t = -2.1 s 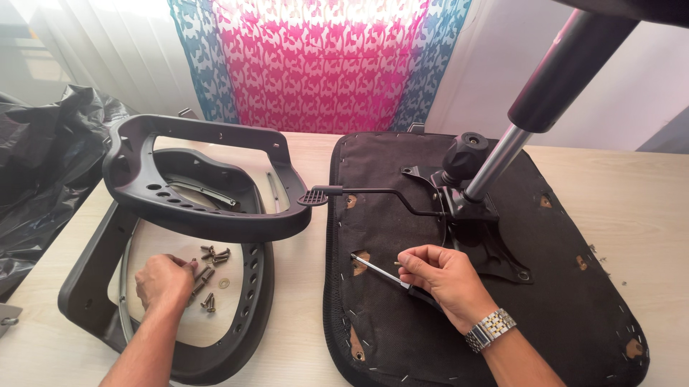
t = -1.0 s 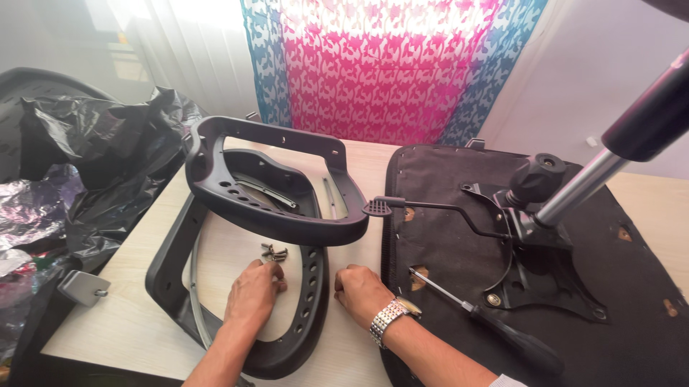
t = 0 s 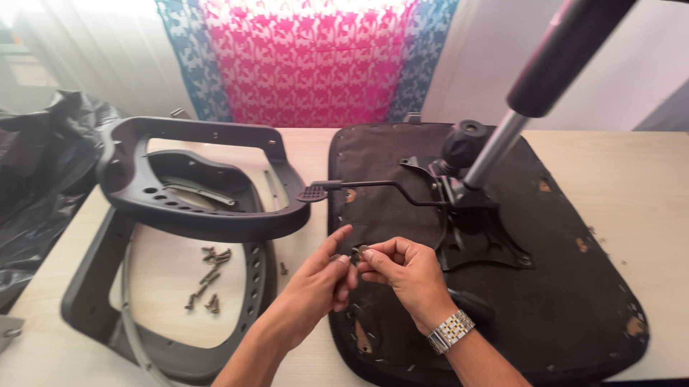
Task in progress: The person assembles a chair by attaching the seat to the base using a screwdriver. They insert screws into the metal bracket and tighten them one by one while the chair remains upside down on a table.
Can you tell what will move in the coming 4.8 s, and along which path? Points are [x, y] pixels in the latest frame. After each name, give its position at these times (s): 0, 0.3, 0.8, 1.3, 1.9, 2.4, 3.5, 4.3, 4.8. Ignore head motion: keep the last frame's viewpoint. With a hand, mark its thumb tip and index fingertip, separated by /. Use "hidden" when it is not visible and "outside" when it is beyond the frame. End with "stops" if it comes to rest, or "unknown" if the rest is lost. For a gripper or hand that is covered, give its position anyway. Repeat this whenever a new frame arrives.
black-handled screwdriver: [456, 300] [456, 300] [456, 300] [456, 300] [456, 300] [456, 300] [456, 300] [589, 232] [651, 202]
long metal screw: [357, 252] [407, 257] [481, 278] [505, 266] [527, 255] hidden hidden hidden [533, 258]
left hand: [343, 261]/[348, 233] [403, 260]/[402, 222] [495, 280]/[497, 262] [519, 282]/[510, 288] [512, 272]/[506, 263] [508, 278]/[501, 268] [509, 271]/[505, 268] [580, 258]/[571, 207] [533, 261]/[527, 248]
right hand: [371, 251]/[365, 254] [417, 261]/[410, 260] [491, 282]/[483, 271] [526, 294]/[508, 287] [536, 254]/[528, 257] [520, 258]/[526, 257] [516, 254]/[532, 262] [571, 233]/[548, 228] [654, 165]/[633, 159]

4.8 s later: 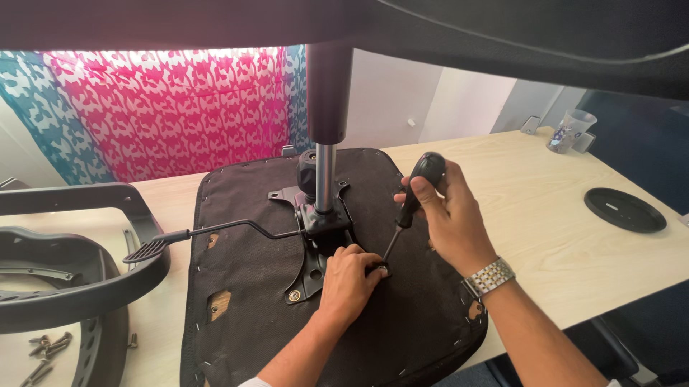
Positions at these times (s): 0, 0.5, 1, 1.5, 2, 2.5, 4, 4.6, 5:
black-handled screwdriver: [408, 213] [405, 214] [406, 215] [406, 218] [402, 212] [392, 206] [397, 215] stops
right hand: [416, 178]/[418, 172] [407, 188]/[413, 179] [414, 185]/[416, 171] [397, 201]/[424, 172] [407, 186]/[413, 154] [396, 183]/[416, 161] [400, 204]/[411, 159] [395, 195]/[410, 159] [394, 191]/[408, 164]

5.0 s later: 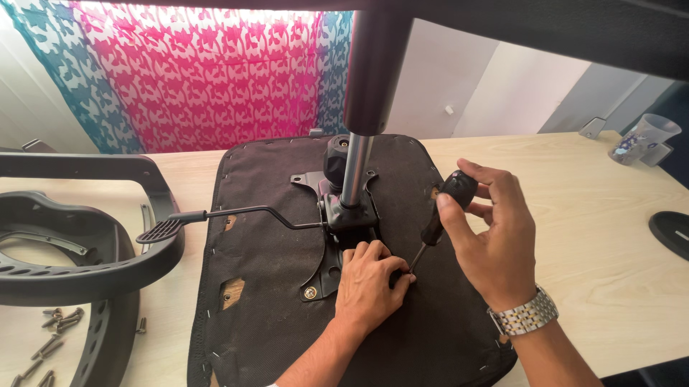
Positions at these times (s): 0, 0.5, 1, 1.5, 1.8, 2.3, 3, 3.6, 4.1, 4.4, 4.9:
right hand: [439, 197]/[460, 167] [443, 187]/[453, 161] [434, 191]/[448, 166] [447, 194]/[452, 172] [457, 190]/[458, 170] [444, 186]/[459, 174] [446, 194]/[455, 171] [449, 198]/[457, 175] [446, 192]/[459, 174] stops

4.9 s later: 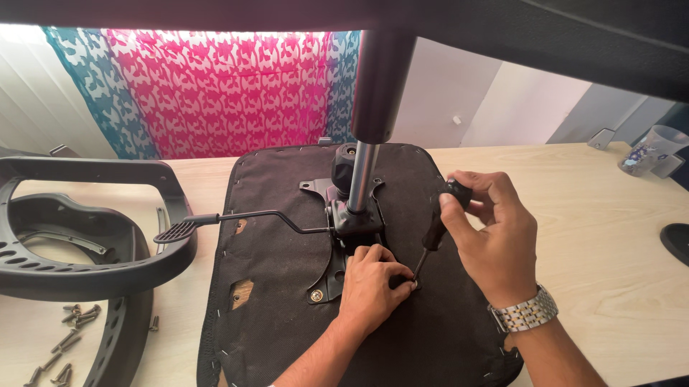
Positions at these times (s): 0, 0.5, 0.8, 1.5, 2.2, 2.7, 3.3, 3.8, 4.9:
right hand: [444, 197]/[454, 179] [449, 197]/[461, 180] [449, 196]/[462, 180] [453, 196]/[467, 181] [448, 195]/[451, 179] [446, 199]/[460, 184] [444, 204]/[454, 187] [443, 200]/[460, 191] [452, 208]/[456, 178]

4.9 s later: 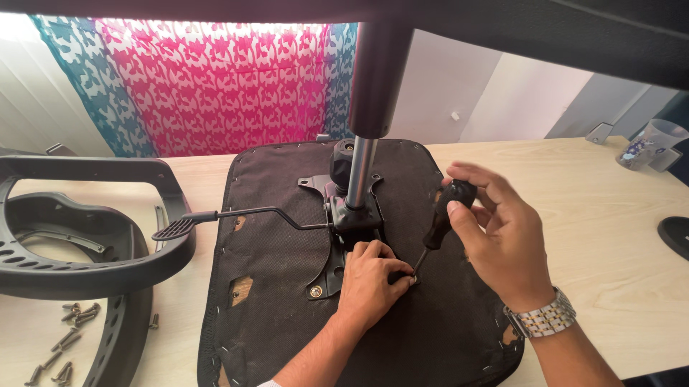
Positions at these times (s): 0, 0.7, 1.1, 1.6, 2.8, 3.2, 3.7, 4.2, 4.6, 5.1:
right hand: [448, 202]/[451, 172] [445, 202]/[451, 167] [438, 205]/[452, 168] [450, 208]/[459, 166] [442, 197]/[457, 164] [450, 203]/[455, 163] [448, 194]/[459, 158] [448, 203]/[459, 165] [436, 195]/[449, 155] [449, 194]/[460, 156]

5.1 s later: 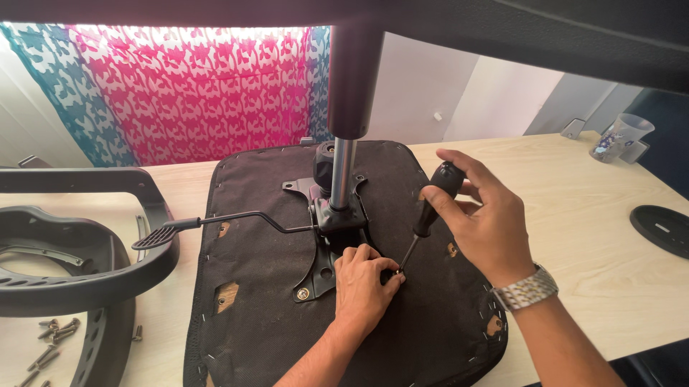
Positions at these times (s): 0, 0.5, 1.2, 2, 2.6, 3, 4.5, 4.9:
right hand: [431, 191]/[439, 154] [432, 192]/[439, 159] [446, 192]/[452, 160] [433, 197]/[438, 160] [421, 199]/[432, 163] [427, 203]/[437, 166] [432, 194]/[438, 165] [422, 201]/[438, 169]

